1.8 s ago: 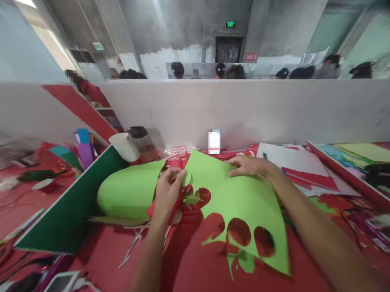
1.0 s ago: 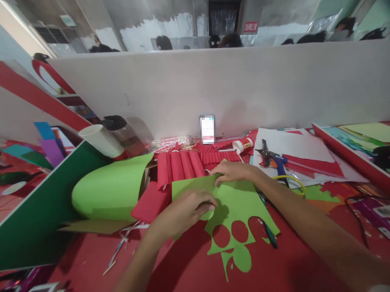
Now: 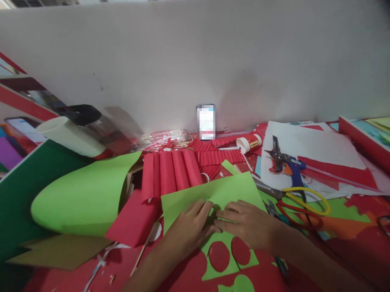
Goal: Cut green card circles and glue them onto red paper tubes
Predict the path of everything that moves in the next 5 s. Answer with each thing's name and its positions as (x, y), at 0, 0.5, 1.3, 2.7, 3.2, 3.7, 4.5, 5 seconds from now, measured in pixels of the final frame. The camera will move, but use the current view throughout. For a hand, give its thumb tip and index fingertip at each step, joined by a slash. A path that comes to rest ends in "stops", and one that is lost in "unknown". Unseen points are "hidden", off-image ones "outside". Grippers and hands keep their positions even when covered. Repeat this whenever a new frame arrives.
left hand: (213, 223)/(213, 213) (191, 225)/(210, 214) (198, 233)/(211, 226) (216, 247)/(220, 238) (211, 245)/(217, 240) (208, 246)/(215, 242) (207, 248)/(215, 242) (210, 249)/(218, 242)
right hand: (231, 230)/(215, 228) (229, 232)/(219, 226) (231, 227)/(217, 223) (245, 172)/(241, 173) (235, 162)/(239, 166) (236, 139)/(234, 148) (247, 165)/(236, 152) (228, 202)/(223, 196)

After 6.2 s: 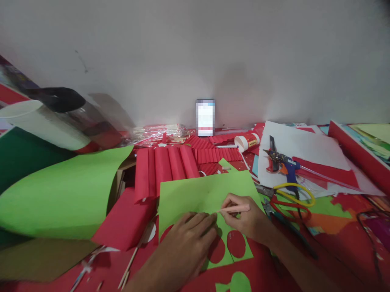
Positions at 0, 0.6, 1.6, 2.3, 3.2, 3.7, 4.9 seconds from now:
pink pen: (235, 208) (237, 208) (238, 208) (237, 210) (237, 214) (236, 218) (233, 220)
left hand: (210, 248)/(215, 239) (210, 248)/(215, 238) (210, 246)/(216, 236) (209, 245)/(215, 238) (210, 241)/(220, 234) (205, 240)/(218, 233) (202, 238)/(220, 235)
right hand: (222, 213)/(225, 215) (225, 214)/(228, 217) (228, 217)/(230, 219) (228, 220)/(230, 221) (228, 225)/(229, 227) (226, 228)/(228, 230) (222, 232)/(222, 234)

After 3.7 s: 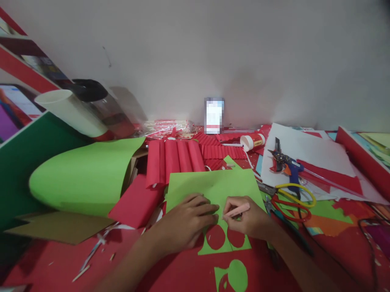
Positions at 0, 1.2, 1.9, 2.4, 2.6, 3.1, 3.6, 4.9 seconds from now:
pink pen: (237, 211) (234, 212) (236, 212) (232, 215) (232, 216) (236, 207) (235, 202) (231, 202)
left hand: (207, 227)/(219, 223) (204, 225)/(220, 224) (204, 226)/(219, 225) (203, 226)/(214, 224) (201, 227)/(213, 224) (203, 230)/(216, 221) (209, 230)/(217, 225) (214, 244)/(217, 223)
right hand: (227, 219)/(228, 221) (223, 222)/(223, 224) (226, 221)/(225, 221) (223, 227)/(222, 227) (223, 230)/(221, 230) (224, 214)/(221, 217) (226, 206)/(222, 209) (221, 205)/(214, 207)

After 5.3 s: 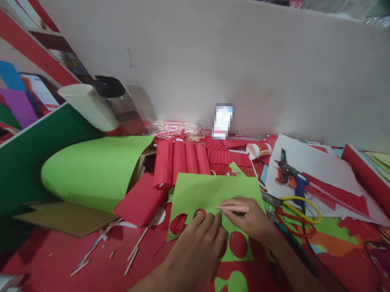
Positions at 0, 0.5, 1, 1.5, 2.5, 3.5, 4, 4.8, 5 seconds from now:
pink pen: (235, 208) (230, 203) (227, 199) (225, 196) (223, 201) (223, 202) (235, 220) stops
left hand: (223, 252)/(222, 230) (229, 257)/(226, 229) (233, 250)/(227, 231) (237, 246)/(231, 231) (238, 246)/(228, 227) (234, 248)/(229, 229) (238, 252)/(234, 232) (195, 222)/(211, 212) (204, 215)/(223, 204)
right hand: (224, 211)/(217, 212) (220, 209)/(215, 213) (218, 207)/(215, 210) (217, 206)/(213, 209) (216, 212)/(211, 215) (214, 213)/(210, 216) (226, 228)/(214, 221) (225, 230)/(215, 224) (224, 230)/(219, 225)

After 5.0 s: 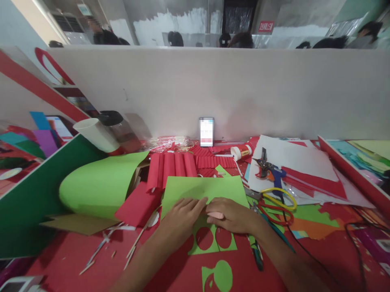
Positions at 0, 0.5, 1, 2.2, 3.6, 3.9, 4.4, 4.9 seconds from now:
pink pen: (215, 215) (199, 212) (180, 230) (182, 225) (185, 225) (184, 228) (182, 231) (182, 233)
left hand: (191, 213)/(207, 201) (170, 221)/(190, 214) (181, 226)/(190, 229) (190, 218)/(196, 213) (191, 218)/(199, 214) (190, 221)/(198, 217) (188, 224)/(196, 221) (189, 226)/(197, 223)
right hand: (206, 222)/(203, 220) (208, 228)/(199, 210) (206, 224)/(204, 228) (208, 229)/(201, 224) (207, 228)/(202, 226) (207, 227)/(202, 226) (207, 225)/(200, 222) (209, 220)/(200, 222)

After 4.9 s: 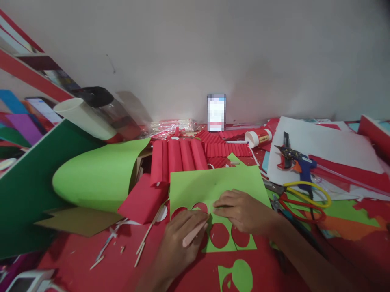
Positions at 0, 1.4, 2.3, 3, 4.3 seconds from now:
pink pen: (195, 232) (200, 239) (204, 242) (205, 242) (188, 209)
left hand: (202, 224)/(211, 222) (207, 232)/(217, 228) (209, 234)/(219, 229) (210, 234)/(221, 230) (201, 214)/(200, 216)
right hand: (223, 216)/(212, 217) (221, 214)/(213, 220) (218, 217)/(214, 220) (218, 217)/(214, 220) (217, 218)/(210, 206)

